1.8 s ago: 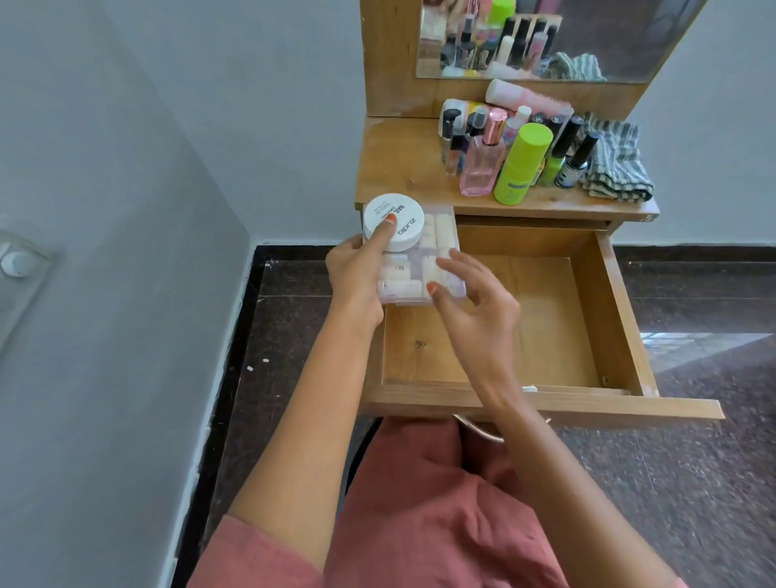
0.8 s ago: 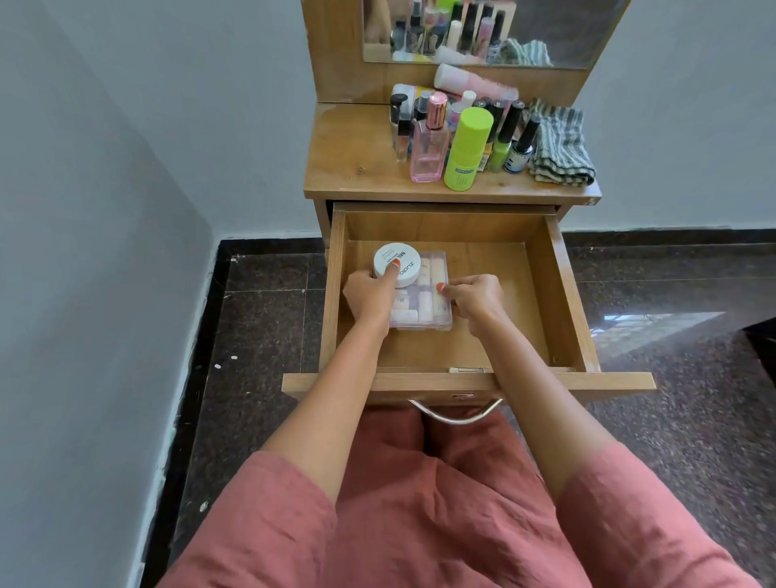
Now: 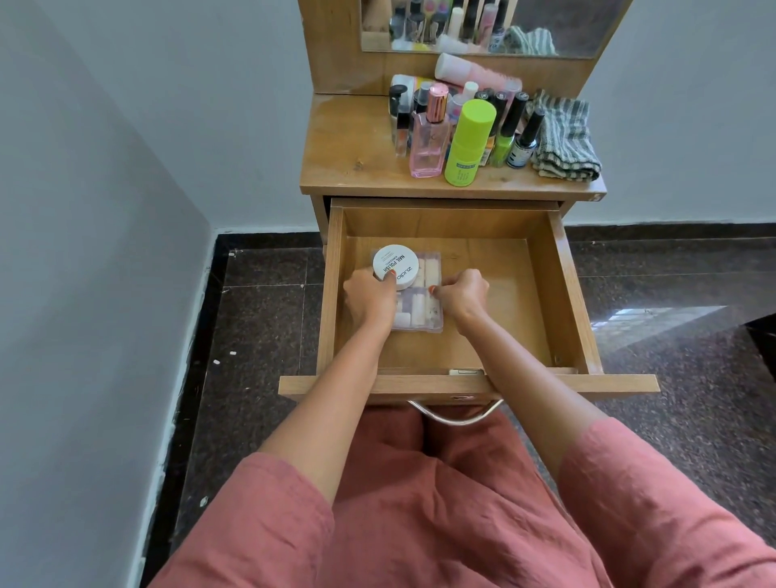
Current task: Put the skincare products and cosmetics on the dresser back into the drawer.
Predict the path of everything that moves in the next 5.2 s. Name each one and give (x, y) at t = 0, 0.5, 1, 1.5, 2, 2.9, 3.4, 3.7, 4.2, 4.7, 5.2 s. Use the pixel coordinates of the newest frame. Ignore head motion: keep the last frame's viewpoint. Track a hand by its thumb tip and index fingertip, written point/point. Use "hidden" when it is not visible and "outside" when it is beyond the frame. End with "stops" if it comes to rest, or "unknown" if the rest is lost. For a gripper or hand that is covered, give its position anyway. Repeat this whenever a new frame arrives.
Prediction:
clear plastic box of false nails: (411, 293) (405, 289) (391, 278) (386, 275) (385, 271) (386, 274) (393, 272) stops
round white jar: (395, 265) (387, 264) (373, 255) (374, 253) (373, 251) (373, 246) (367, 245) (366, 244) (358, 245) stops
pink perfume bottle: (429, 138) (429, 138) (429, 138) (429, 138) (429, 138) (429, 138) (429, 138) (429, 138) (429, 138) (433, 138) (450, 177)
lime green bottle: (469, 142) (469, 142) (469, 142) (469, 142) (469, 142) (469, 142) (469, 142) (469, 142) (469, 142) (470, 141) (492, 177)
left hand: (391, 270)/(375, 267) (387, 275)/(370, 267) (384, 265)/(359, 249) (378, 294)/(359, 260) (355, 303)/(353, 278) (365, 290)/(365, 259) (374, 283)/(359, 251) (373, 274)/(365, 251) (419, 154)/(397, 121) (437, 142)/(425, 119) (455, 178)/(447, 152)
right hand: (433, 286)/(438, 291) (421, 290)/(429, 289) (403, 281)/(413, 281) (394, 325)/(410, 282) (409, 312)/(412, 281) (396, 261)/(388, 248) (389, 260)/(384, 245) (401, 252)/(392, 239) (464, 156)/(497, 137) (457, 145)/(488, 127) (480, 183)/(509, 159)

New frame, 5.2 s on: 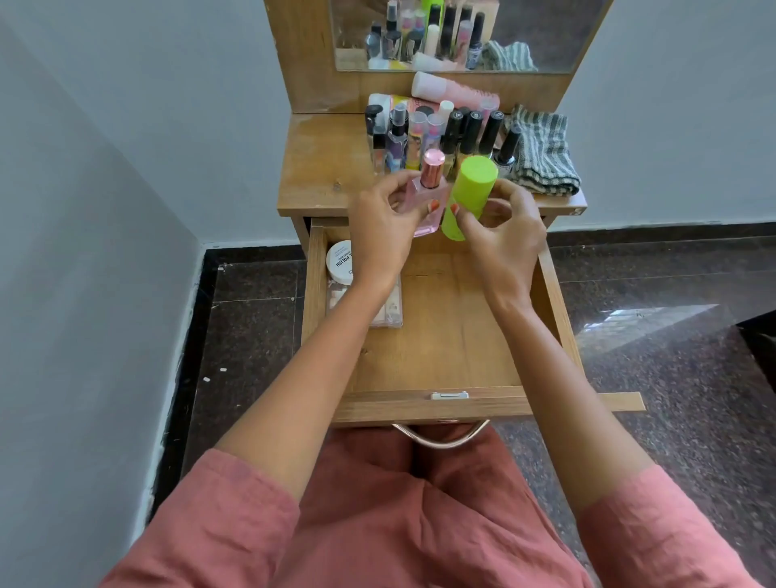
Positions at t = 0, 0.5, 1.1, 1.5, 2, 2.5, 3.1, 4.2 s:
pink perfume bottle: (427, 198) (455, 267) (474, 255) (481, 246) (485, 245) stops
lime green bottle: (469, 196) (505, 259) (510, 249) (516, 244) (521, 242) (522, 241) (528, 234) (528, 234)
green nail polish: (489, 137) (489, 137) (489, 137) (489, 137) (489, 137) (489, 137) (489, 137) (494, 168)
clear nail polish with black cap: (507, 153) (507, 153) (507, 153) (507, 153) (507, 153) (507, 153) (507, 153) (513, 168)
left hand: (432, 198)/(422, 173) (458, 276)/(457, 253) (475, 257)/(473, 242) (480, 251)/(476, 232) (474, 253)/(470, 235) (468, 258)/(468, 248) (491, 223)/(491, 215) (517, 127)/(521, 113)
right hand: (457, 203)/(486, 178) (495, 267)/(521, 245) (507, 257)/(527, 225) (513, 255)/(535, 225) (517, 252)/(538, 227) (517, 252)/(539, 226) (535, 230)/(548, 213) (517, 146)/(519, 129)

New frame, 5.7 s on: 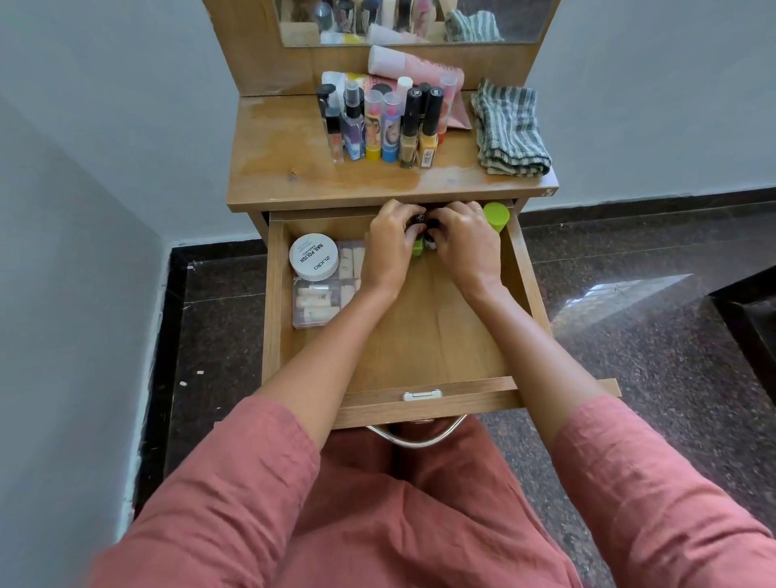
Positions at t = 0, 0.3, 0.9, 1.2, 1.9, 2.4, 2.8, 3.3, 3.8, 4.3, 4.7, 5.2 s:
tan nail polish: (410, 133) (410, 133) (410, 133) (410, 133) (414, 139) (421, 151) (408, 203) (387, 247) stops
orange nail polish: (428, 133) (428, 133) (428, 133) (428, 133) (428, 137) (439, 142) (428, 197) (400, 246) stops
left hand: (419, 225)/(420, 210) (421, 227)/(422, 214) (414, 230)/(416, 206) (417, 180)/(417, 159) (418, 97)/(428, 95) (421, 101)/(429, 91) (422, 158)/(425, 136) (387, 228)/(390, 215) (386, 231)/(390, 218) (384, 229)/(388, 213) (382, 153)/(385, 135) (381, 80)/(380, 57)
right hand: (438, 224)/(431, 213) (444, 225)/(438, 224) (447, 223)/(440, 219) (453, 169)/(447, 163) (438, 104)/(432, 82) (446, 112)/(435, 90) (430, 165)/(426, 139) (404, 229)/(397, 212) (406, 230)/(402, 215) (414, 226)/(405, 209) (414, 140)/(405, 125) (393, 109)/(393, 78)

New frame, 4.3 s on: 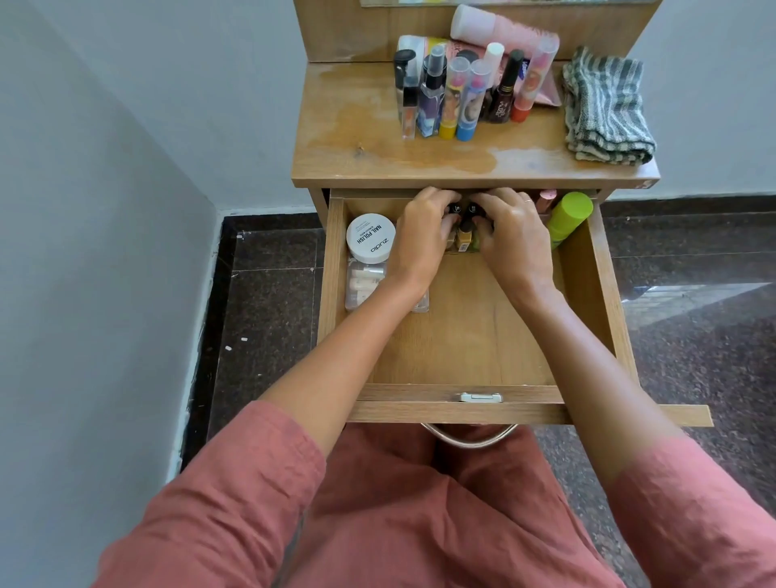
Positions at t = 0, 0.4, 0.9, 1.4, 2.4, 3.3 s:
lip balm with yellow base: (452, 99) (452, 99) (452, 101) (462, 96) (548, 237) (565, 245)
lip balm with blue base: (472, 101) (472, 101) (471, 103) (482, 98) (564, 245) (582, 247)
left hand: (451, 215)/(456, 198) (465, 131)/(470, 111) (472, 46)/(473, 19) (488, 54)/(487, 41) (556, 230)/(557, 216) (561, 241)/(559, 225)
right hand: (485, 213)/(475, 194) (503, 117)/(494, 100) (480, 81)/(483, 45) (499, 71)/(493, 48) (572, 229)/(571, 206) (593, 239)/(583, 226)

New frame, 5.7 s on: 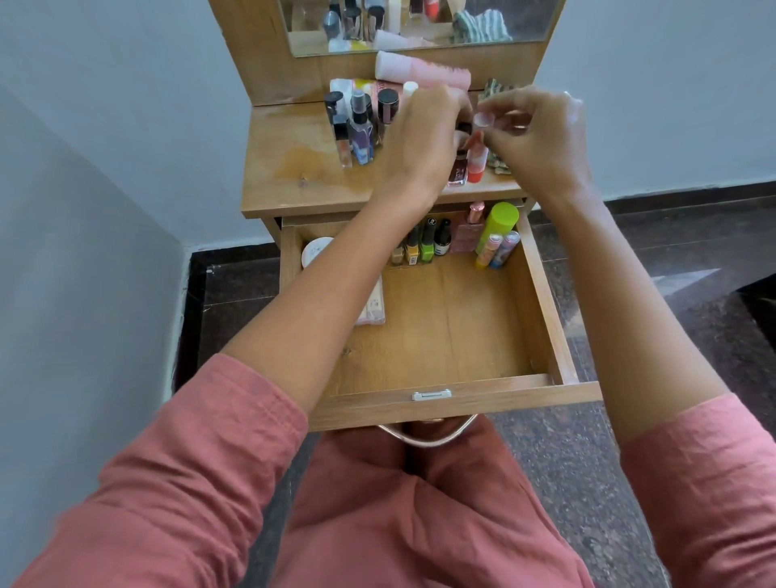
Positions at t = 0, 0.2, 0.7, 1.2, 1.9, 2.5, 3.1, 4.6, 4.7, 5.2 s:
maroon nail polish with black cap: (458, 162) (461, 196) (460, 243) (460, 252) (463, 247) (456, 252) stops
lip balm with red base: (478, 152) (479, 190) (473, 242) (475, 252) stops
small peach lip gloss with black cap: (343, 143) (343, 143) (343, 143) (343, 143) (343, 143) (346, 142) (348, 142) (497, 263) stops
small purple spray bottle: (361, 132) (361, 132) (361, 132) (361, 132) (361, 132) (361, 132) (360, 134) (514, 263) stops
left hand: (468, 129)/(471, 121) (469, 169)/(474, 157) (462, 232)/(469, 227) (460, 240)/(464, 227) (464, 237)/(464, 220) (355, 134)/(355, 113) (341, 133)/(344, 121) (497, 267)/(497, 251) stops
right hand: (491, 126)/(480, 112) (483, 157)/(481, 142) (481, 229)/(472, 218) (477, 236)/(471, 229) (483, 234)/(473, 224) (398, 131)/(390, 104) (366, 116)/(355, 89) (525, 248)/(517, 232) (524, 250)/(517, 234) (518, 256)/(512, 238)

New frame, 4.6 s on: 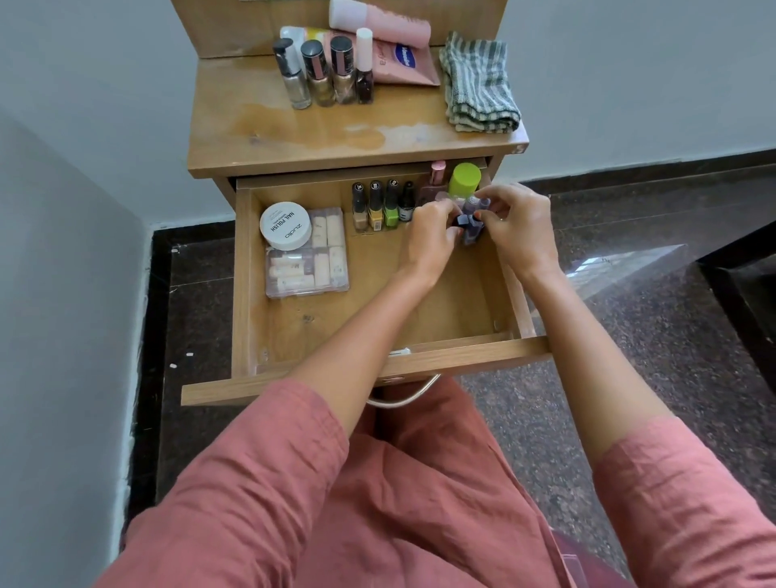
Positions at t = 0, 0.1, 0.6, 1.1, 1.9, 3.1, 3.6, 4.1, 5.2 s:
small purple spray bottle: (474, 222) (475, 221) (473, 221) (473, 219) hidden (464, 207) (464, 207) (464, 207) hidden
rose-gold metallic nail polish: (343, 72) (343, 72) (343, 72) (343, 72) (344, 72) (371, 90) (389, 181) (392, 219) (392, 214)
dark nail polish with white cap: (364, 68) (364, 68) (364, 68) (364, 68) (364, 68) (390, 83) (405, 180) (407, 216) (406, 220)
left hand: (459, 229)/(459, 213) (461, 228)/(461, 213) (459, 228)/(459, 209) (459, 228)/(458, 209) (338, 69)/(341, 44) (373, 76)/(378, 46) (392, 174)/(395, 150) (387, 225)/(393, 203) (389, 211)/(389, 186)
right hand: (486, 208)/(479, 192) (485, 210)/(478, 194) (481, 217)/(475, 199) (493, 218)/(479, 196) (384, 68)/(384, 38) (392, 61)/(385, 37) (410, 158)/(403, 139) (413, 205)/(402, 193) (411, 194)/(404, 179)

